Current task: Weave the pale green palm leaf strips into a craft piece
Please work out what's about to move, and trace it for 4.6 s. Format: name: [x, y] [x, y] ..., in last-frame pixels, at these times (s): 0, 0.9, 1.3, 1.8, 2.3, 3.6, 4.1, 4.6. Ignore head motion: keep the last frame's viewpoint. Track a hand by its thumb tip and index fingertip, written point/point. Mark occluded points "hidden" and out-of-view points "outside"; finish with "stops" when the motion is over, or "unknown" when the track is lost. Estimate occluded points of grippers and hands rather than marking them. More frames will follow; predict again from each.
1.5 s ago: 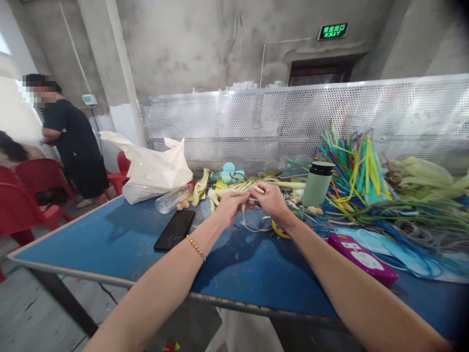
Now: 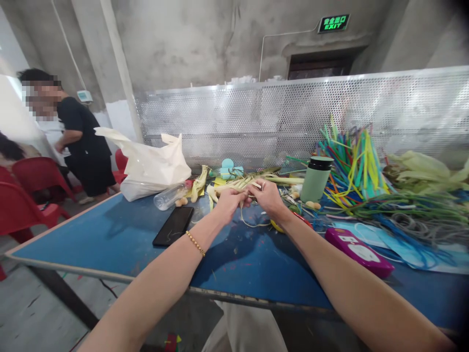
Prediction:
left hand: [251, 196]/[249, 197] [253, 197]/[251, 200] [255, 201]/[250, 205] [253, 204]/[250, 207] [252, 201]/[249, 202] [245, 189]/[242, 189] [249, 189]/[245, 190] [248, 186]/[243, 191]
right hand: [247, 186]/[250, 192] [247, 190]/[249, 192] [243, 194]/[248, 196] [245, 194]/[247, 197] [245, 190]/[245, 194] [238, 192]/[241, 194] stops

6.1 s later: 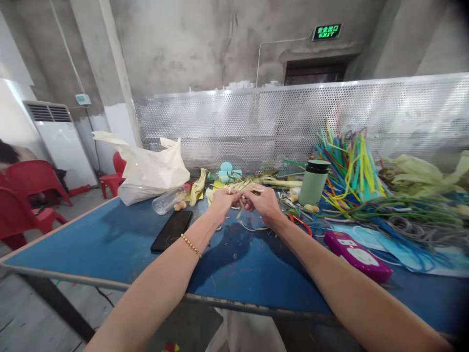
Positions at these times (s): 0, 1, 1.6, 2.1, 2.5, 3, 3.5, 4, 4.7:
pale green woven palm leaf strips: [242, 197] [238, 202] [247, 205] [244, 202] [243, 200] [245, 199] [247, 196] stops
left hand: [248, 193]/[244, 200] [242, 197]/[239, 198] [254, 202]/[250, 206] [251, 202]/[247, 205] [248, 199]/[246, 204] [247, 199]/[244, 202] [249, 200]/[247, 204] [250, 201]/[246, 201] [253, 199]/[247, 202]
right hand: [242, 191]/[244, 197] [294, 167]/[275, 170] [259, 181]/[258, 185] [246, 195]/[247, 199] [246, 195]/[245, 202] [244, 194]/[245, 200] stops

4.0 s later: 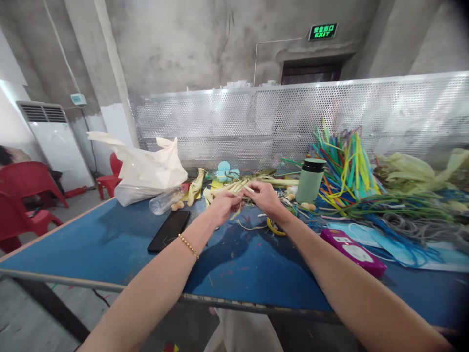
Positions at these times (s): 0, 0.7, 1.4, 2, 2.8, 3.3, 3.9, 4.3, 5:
left hand: [247, 200]/[243, 200] [250, 198]/[244, 201] [248, 205]/[245, 206] [244, 196]/[243, 195] [244, 201]/[243, 202] [245, 194]/[241, 196] [244, 189]/[244, 191] [244, 195]/[243, 198] [247, 198]/[239, 203]
right hand: [242, 190]/[244, 196] [242, 191]/[244, 197] [242, 192]/[244, 195] [240, 191]/[244, 195] [243, 193]/[245, 197] [240, 191]/[244, 195] [243, 184]/[247, 189] [249, 183]/[246, 182] [243, 197]/[246, 202]

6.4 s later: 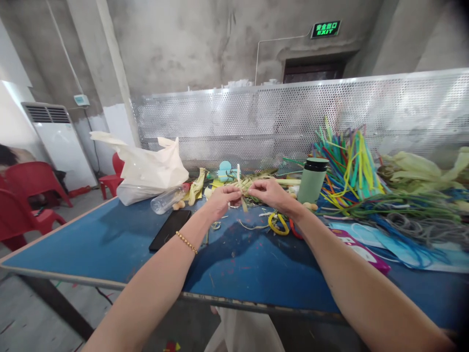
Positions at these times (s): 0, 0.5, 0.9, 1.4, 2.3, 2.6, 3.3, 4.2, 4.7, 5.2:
left hand: [246, 195]/[244, 195] [250, 196]/[244, 201] [250, 200]/[244, 202] [251, 201]/[246, 203] [240, 190]/[238, 191] [239, 189]/[236, 187] [244, 190]/[240, 192] [240, 189]/[237, 193] [238, 186]/[237, 191] [243, 189]/[240, 194]
right hand: [247, 190]/[254, 198] [243, 192]/[248, 196] [242, 192]/[247, 195] [242, 191]/[247, 195] [254, 177]/[254, 184] [240, 192]/[245, 203] [239, 194]/[240, 201] [235, 195]/[240, 201] [238, 192]/[241, 198] [241, 192]/[237, 189]

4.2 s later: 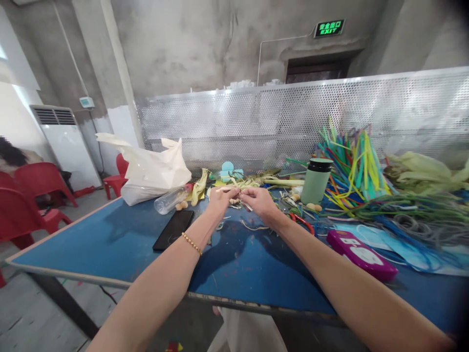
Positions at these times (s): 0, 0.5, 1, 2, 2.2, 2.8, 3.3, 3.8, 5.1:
left hand: [242, 190]/[239, 194] [240, 187]/[239, 191] [245, 189]/[242, 194] [250, 194]/[246, 195] [248, 198]/[245, 195] [246, 199]/[243, 197] [247, 190]/[245, 195] [248, 191]/[246, 194] [246, 194]/[242, 194]
right hand: [238, 196]/[242, 202] [240, 193]/[244, 198] [243, 193]/[240, 190] [244, 189]/[247, 196] [244, 188]/[250, 197] [244, 190]/[248, 195] [244, 189]/[247, 195] [244, 188]/[247, 195] [243, 192]/[245, 194]

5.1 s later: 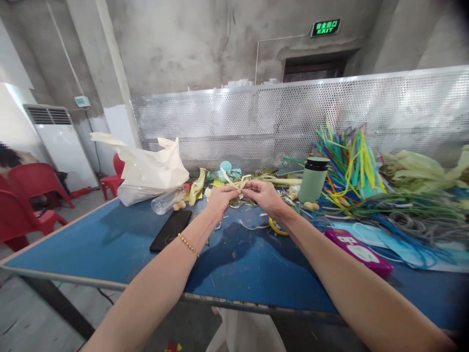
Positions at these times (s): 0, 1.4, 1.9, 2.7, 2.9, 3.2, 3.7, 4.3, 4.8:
left hand: [243, 193]/[240, 194] [244, 201]/[246, 204] [244, 195]/[242, 197] [244, 193]/[241, 194] [246, 195]/[242, 195] [244, 194]/[240, 195] [243, 190]/[238, 192] [239, 189]/[234, 189] [243, 191]/[239, 190]
right hand: [241, 192]/[243, 194] [246, 190]/[243, 192] [244, 190]/[242, 192] [243, 191]/[236, 191] [244, 189]/[240, 191] [243, 191]/[240, 193] [242, 194]/[234, 194] [238, 197]/[233, 194] [244, 192]/[245, 194]

